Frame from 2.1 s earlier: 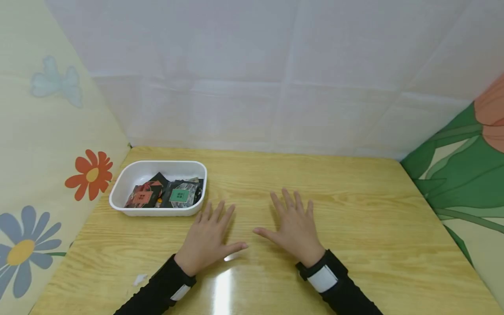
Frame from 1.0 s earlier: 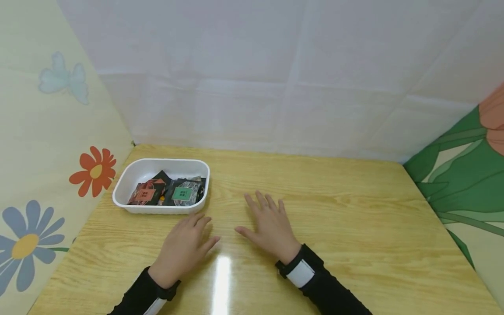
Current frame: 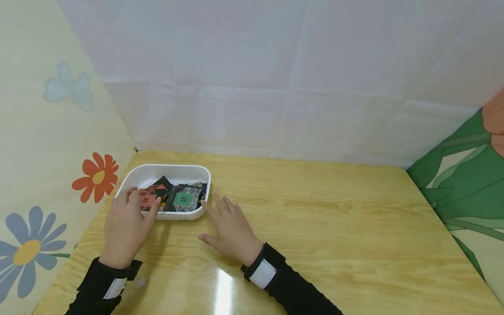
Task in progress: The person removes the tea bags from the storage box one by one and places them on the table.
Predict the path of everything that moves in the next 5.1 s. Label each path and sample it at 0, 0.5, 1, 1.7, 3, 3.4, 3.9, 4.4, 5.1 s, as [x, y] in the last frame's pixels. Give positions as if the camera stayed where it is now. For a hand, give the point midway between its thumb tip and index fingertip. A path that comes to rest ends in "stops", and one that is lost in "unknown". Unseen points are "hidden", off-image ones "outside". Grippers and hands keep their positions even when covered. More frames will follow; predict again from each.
white plastic storage box: [163, 191] [163, 191] [165, 191] [166, 197] [167, 217] stops
grey-black tea bag with green label: [184, 199] [184, 199] [184, 199] [184, 199] [184, 199] [184, 199] [184, 199] [178, 225] [178, 219]
left hand: [161, 201] [131, 189] [137, 190] [139, 196] [140, 198] stops
right hand: [210, 219] [203, 224] [203, 225] [206, 232] [206, 261] [204, 256] [189, 230] [192, 234] [196, 228]

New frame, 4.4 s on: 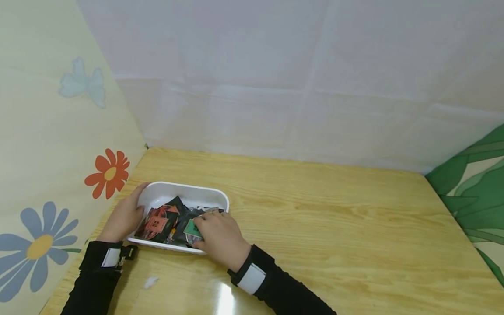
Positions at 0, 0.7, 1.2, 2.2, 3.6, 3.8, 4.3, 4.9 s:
grey-black tea bag with green label: [191, 227] [190, 220] [191, 215] [241, 194] [271, 202] stops
right hand: [203, 235] [207, 230] [207, 218] [254, 197] [285, 201] [284, 201] [243, 204] [197, 228]

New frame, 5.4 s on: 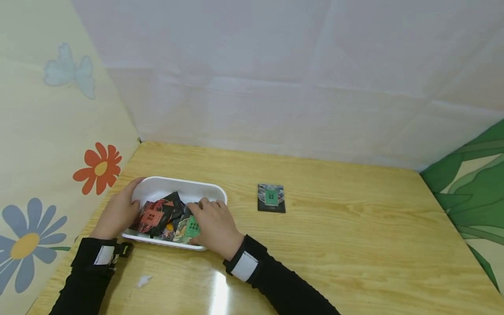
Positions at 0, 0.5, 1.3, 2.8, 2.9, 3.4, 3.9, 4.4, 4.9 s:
black and yellowish tea bag with green label: [188, 227] [188, 229] [200, 217] [305, 194] [306, 195] [302, 197] [301, 199] stops
right hand: [198, 225] [197, 226] [209, 212] [319, 183] [319, 184] [318, 186] [317, 190] [316, 191] [309, 187]

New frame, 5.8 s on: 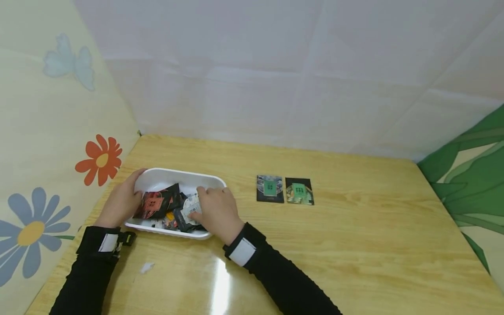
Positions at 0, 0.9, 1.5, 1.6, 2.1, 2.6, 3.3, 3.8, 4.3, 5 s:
white and black tea bag: [190, 210] [192, 206] [192, 202] [193, 202] [187, 204] [231, 186] [320, 176] [336, 187] [331, 193] [329, 193]
right hand: [206, 210] [202, 205] [205, 205] [205, 203] [203, 202] [248, 178] [339, 164] [355, 176] [349, 186] [346, 187]

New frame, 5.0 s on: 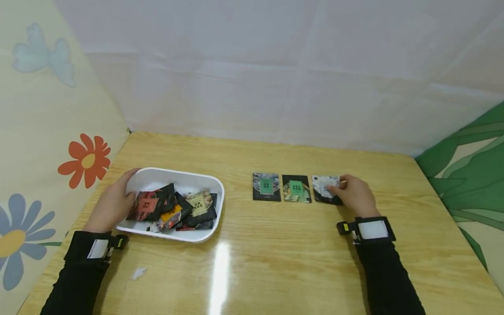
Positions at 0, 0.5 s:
right hand: [344, 184] [347, 174]

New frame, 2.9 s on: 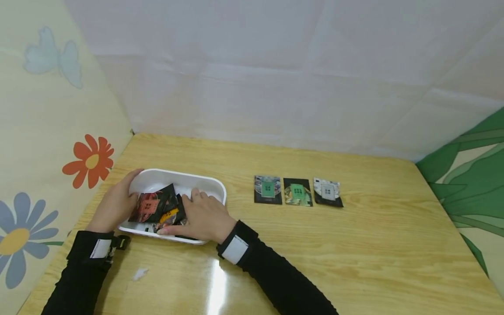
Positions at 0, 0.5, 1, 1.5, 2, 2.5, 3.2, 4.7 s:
black tea bag with yellow label: hidden [190, 223] [206, 214] [259, 211] [343, 190] [364, 195] [359, 198] [355, 201]
right hand: [184, 216] [193, 220] [212, 214] [272, 209] [360, 185] [383, 192] [378, 202] [267, 196]

